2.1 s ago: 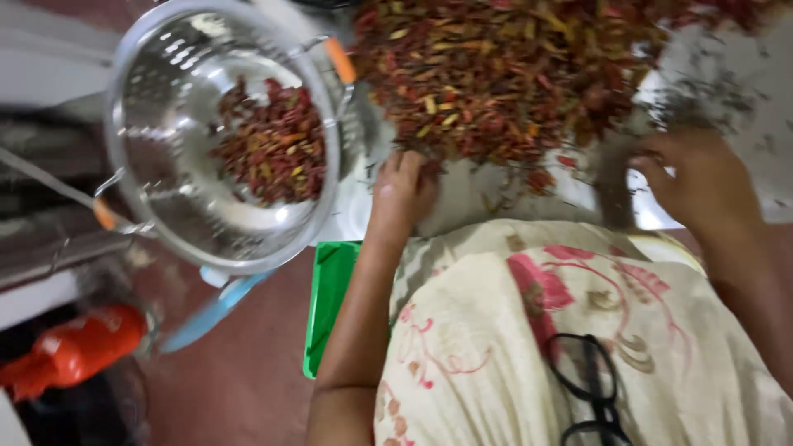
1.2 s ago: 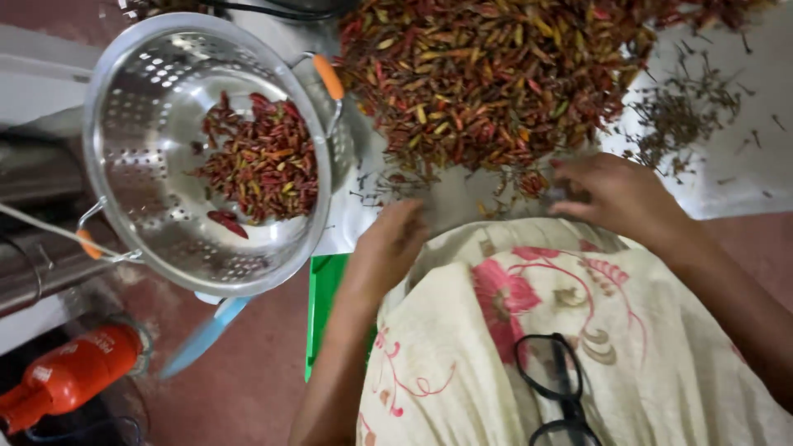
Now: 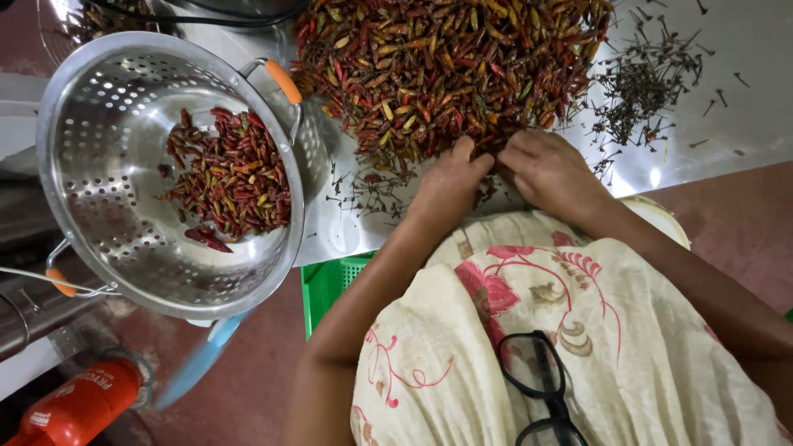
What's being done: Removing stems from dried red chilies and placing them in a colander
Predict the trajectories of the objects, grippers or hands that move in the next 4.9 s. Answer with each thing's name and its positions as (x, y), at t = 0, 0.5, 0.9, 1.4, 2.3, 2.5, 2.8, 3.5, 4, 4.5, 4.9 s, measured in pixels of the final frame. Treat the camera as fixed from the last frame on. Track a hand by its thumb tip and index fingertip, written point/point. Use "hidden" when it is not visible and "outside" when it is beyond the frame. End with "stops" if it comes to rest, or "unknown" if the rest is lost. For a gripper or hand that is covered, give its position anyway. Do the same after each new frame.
small handful of dried chilies: hidden hidden hidden hidden hidden hidden (433, 187) hidden hidden (451, 189) (465, 185)
left hand: (473, 168)/(486, 161) (498, 154)/(499, 137) (499, 145)/(504, 130) (498, 173)/(502, 167) (450, 192)/(448, 171) (454, 187)/(449, 178) (434, 195)/(431, 190) (454, 182)/(447, 174) (446, 182)/(446, 180) (454, 164)/(456, 168) (474, 166)/(474, 168)
right hand: (505, 169)/(498, 158) (508, 154)/(511, 151) (512, 141)/(518, 146) (525, 175)/(519, 175) (504, 185)/(499, 177) (480, 196)/(475, 184) (476, 193)/(470, 187) (495, 171)/(493, 168) (493, 180)/(493, 169) (471, 188)/(464, 173) (485, 158)/(474, 153)

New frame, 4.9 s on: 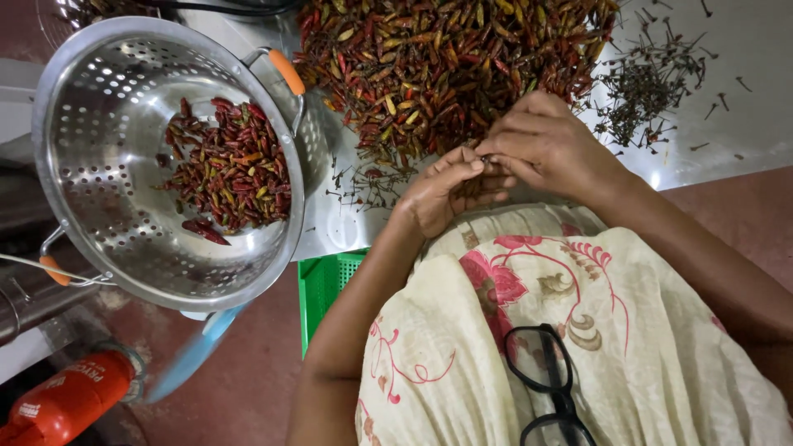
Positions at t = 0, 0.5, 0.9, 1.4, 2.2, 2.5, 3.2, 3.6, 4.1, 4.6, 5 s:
small handful of dried chilies: (471, 185) (469, 179) (475, 174) (505, 147) (504, 162) (503, 147) (490, 165) (494, 167) (463, 175) (481, 167) (483, 171)
left hand: (481, 165)/(481, 168) (484, 157)/(484, 151) (498, 181)/(496, 175) (484, 107)/(530, 115) (435, 108)/(522, 114) (498, 139)/(500, 138) (510, 155)/(516, 152) (504, 156)/(510, 157) (474, 155)/(482, 152) (485, 139)/(497, 142) (500, 173)/(508, 154)
right hand: (492, 158)/(482, 152) (492, 151)/(492, 145) (509, 172)/(496, 171) (596, 111)/(591, 99) (518, 150)/(501, 147) (514, 124)/(517, 120) (649, 116)/(637, 101) (539, 148)/(544, 141) (541, 156)/(545, 140) (534, 146)/(534, 138) (550, 152)/(543, 140)

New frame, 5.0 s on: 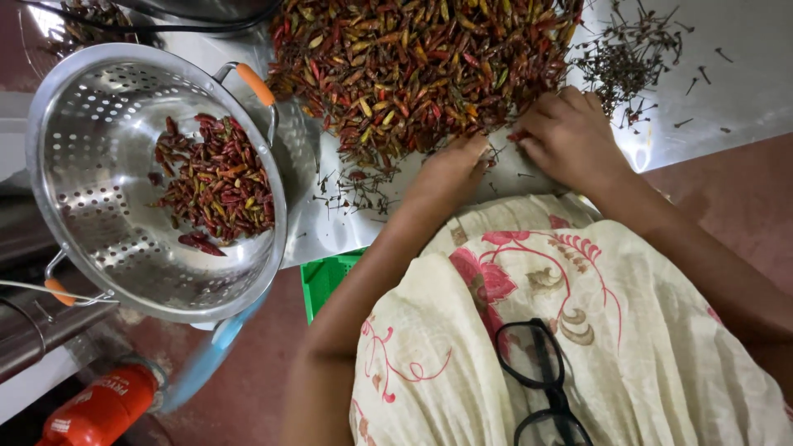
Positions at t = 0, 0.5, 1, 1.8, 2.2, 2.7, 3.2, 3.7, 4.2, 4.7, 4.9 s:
small handful of dried chilies: (458, 166) (461, 171) (464, 176) (463, 151) (454, 152) hidden hidden hidden hidden hidden hidden
dried red chili: hidden hidden hidden hidden (488, 161) (486, 157) (470, 151) hidden hidden hidden hidden
left hand: (479, 165)/(486, 146) (479, 160)/(489, 153) (478, 141)/(491, 138) (486, 140)/(485, 137) (471, 155)/(473, 146) (273, 161)/(263, 148) (475, 152)/(466, 148) (244, 177)/(221, 157) (464, 169)/(464, 154) (457, 177)/(461, 160) (446, 176)/(451, 177)
right hand: (526, 141)/(518, 130) (531, 143)/(533, 131) (480, 171)/(473, 156) (493, 148)/(505, 148) (520, 147)/(523, 142) (491, 160)/(492, 145) (475, 175)/(477, 154) (464, 156)/(473, 144) (485, 148)/(485, 148) (514, 131)/(520, 125) (507, 140)/(513, 137)

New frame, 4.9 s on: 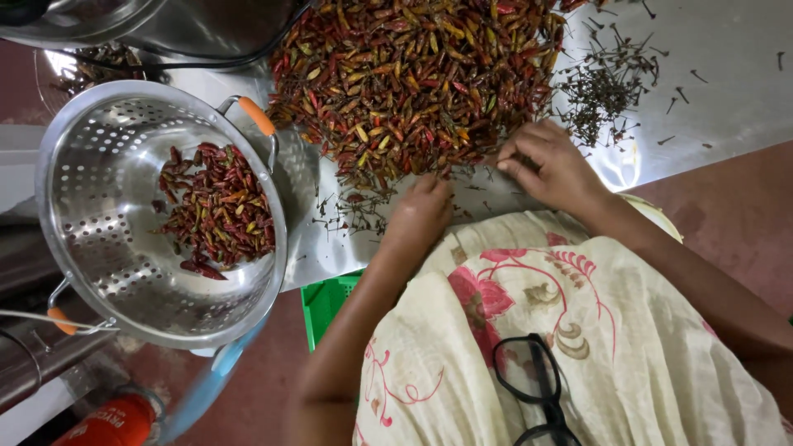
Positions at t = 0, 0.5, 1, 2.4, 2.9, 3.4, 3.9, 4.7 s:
small bunch of red and yellow chilies: hidden (411, 183) (383, 174) (421, 184) (407, 170) (410, 214) (408, 209) (406, 203)
left hand: (440, 200)/(445, 201) (430, 182)/(430, 166) (403, 175)/(400, 179) (427, 191)/(423, 183) (427, 175)/(426, 171) (432, 217)/(434, 214) (433, 235)/(438, 232) (397, 182)/(417, 186)
right hand: (496, 165)/(502, 162) (434, 181)/(434, 177) (466, 150)/(464, 149) (446, 178)/(441, 170) (429, 166)/(437, 167) (455, 207)/(450, 204) (516, 172)/(526, 170) (429, 179)/(432, 172)

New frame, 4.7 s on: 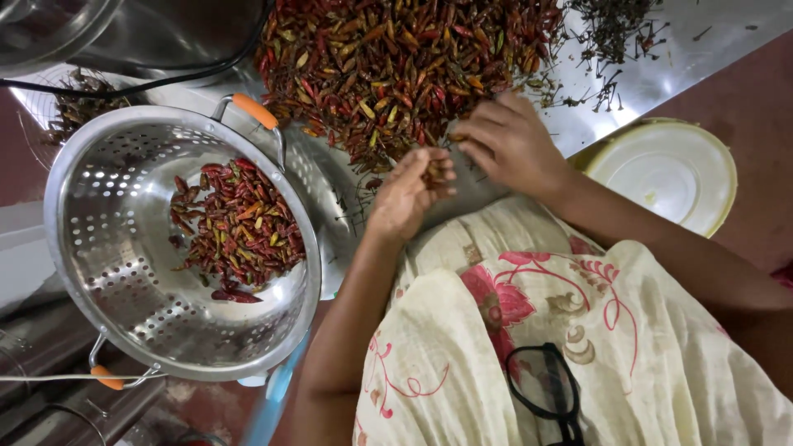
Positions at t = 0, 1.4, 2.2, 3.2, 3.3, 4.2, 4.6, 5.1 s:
small bunch of red and yellow chilies: (435, 172) (424, 183) (429, 172) (419, 179) (420, 181) (432, 181) (429, 176) (435, 178)
left hand: (421, 152)/(443, 152) (431, 176)/(443, 177) (425, 151)/(437, 151) (426, 158)/(431, 166) (428, 159)/(433, 167) (440, 154)/(443, 161) (442, 153)/(443, 158) (446, 151)/(451, 157)
right hand: (457, 138)/(458, 129) (511, 101)/(508, 104) (465, 145)/(467, 138) (481, 126)/(483, 113) (483, 123)/(478, 109) (451, 168)/(444, 149) (460, 180)/(444, 129) (462, 162)/(460, 164)

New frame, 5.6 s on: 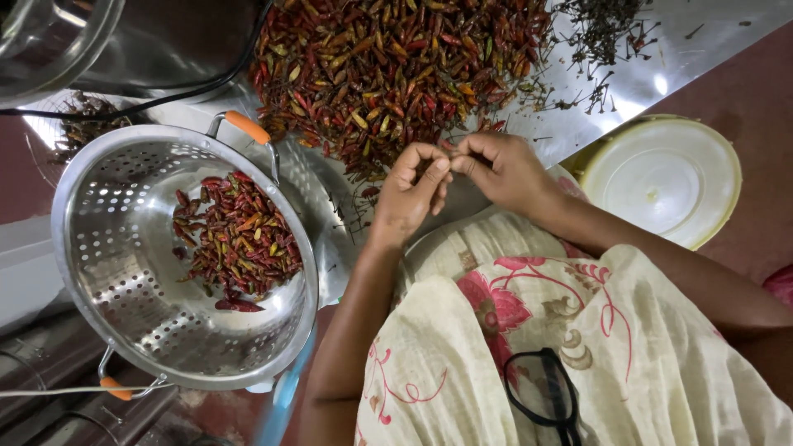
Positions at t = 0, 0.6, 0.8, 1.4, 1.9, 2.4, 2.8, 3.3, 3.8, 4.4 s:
few dark red chilies: hidden hidden hidden hidden hidden (445, 151) (434, 162) (444, 179) hidden hidden
left hand: (443, 159)/(447, 161) (367, 170)/(383, 183) (267, 215)/(264, 212) (427, 168)/(431, 164) (465, 160)/(442, 127) (441, 147)/(450, 137) (367, 139)/(444, 130) (390, 153)/(437, 138) (394, 165)/(390, 147) (437, 185)/(427, 173)
right hand: (450, 163)/(458, 169) (564, 71)/(568, 67) (567, 84)/(568, 68) (501, 110)/(495, 105) (471, 124)/(465, 109) (452, 164)/(439, 135) (482, 130)/(479, 117) (451, 178)/(448, 166) (436, 154)/(434, 146) (435, 177)/(426, 164)

